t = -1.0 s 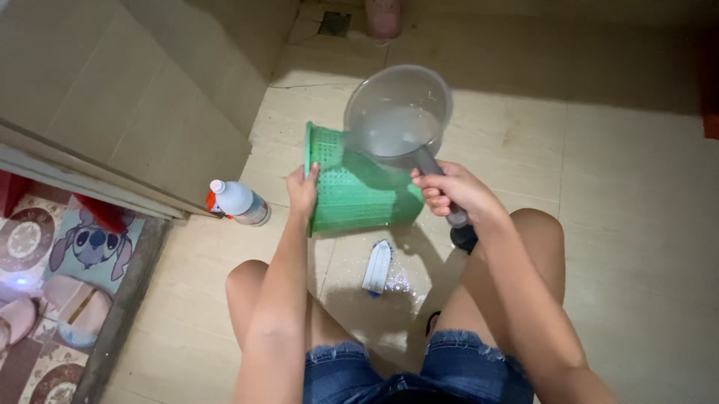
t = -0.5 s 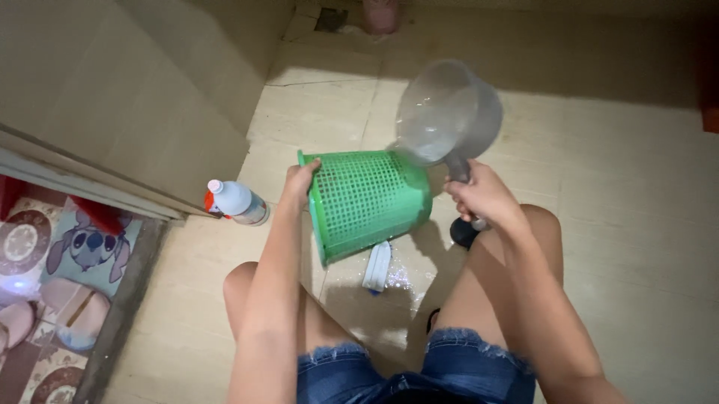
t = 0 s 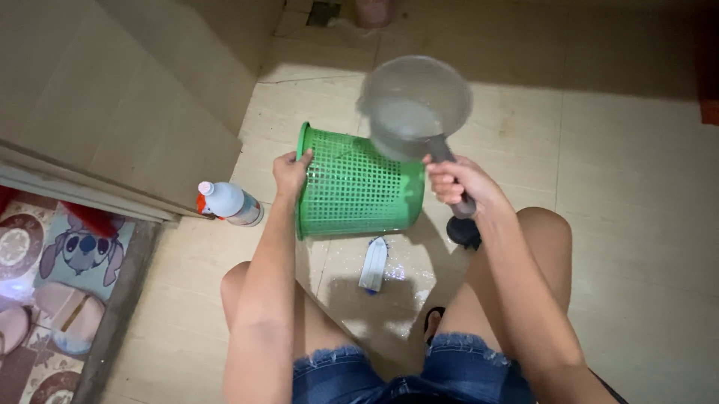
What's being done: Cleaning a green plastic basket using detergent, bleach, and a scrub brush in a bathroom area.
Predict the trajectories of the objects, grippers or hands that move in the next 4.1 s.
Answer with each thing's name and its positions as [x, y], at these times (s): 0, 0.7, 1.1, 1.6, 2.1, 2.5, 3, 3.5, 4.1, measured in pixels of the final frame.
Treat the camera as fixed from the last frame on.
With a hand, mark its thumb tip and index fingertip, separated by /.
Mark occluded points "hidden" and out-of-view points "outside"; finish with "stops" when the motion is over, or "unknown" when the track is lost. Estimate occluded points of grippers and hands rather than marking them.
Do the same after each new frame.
green plastic basket: [359, 184] [358, 180] [368, 181] [352, 211] [393, 219] [367, 165] [358, 151] [345, 155] [347, 153]
translucent gray water dipper: [416, 112] [468, 157] [461, 146] [461, 146] [461, 146] [461, 146] [461, 146] [452, 147] [462, 130]
left hand: [311, 151]/[311, 160] [307, 146]/[310, 160] [339, 149]/[323, 113] [448, 158]/[462, 135] [394, 153]/[394, 142] [346, 178]/[310, 159] [331, 188]/[324, 186] [318, 173]/[319, 173] [315, 169]/[311, 170]
right hand: [433, 169]/[429, 164] [451, 181]/[450, 183] [452, 192]/[459, 194] [442, 124]/[464, 98] [395, 284]/[387, 227] [403, 162]/[405, 145] [443, 192]/[445, 192] [449, 197]/[455, 200] [449, 176]/[448, 174]

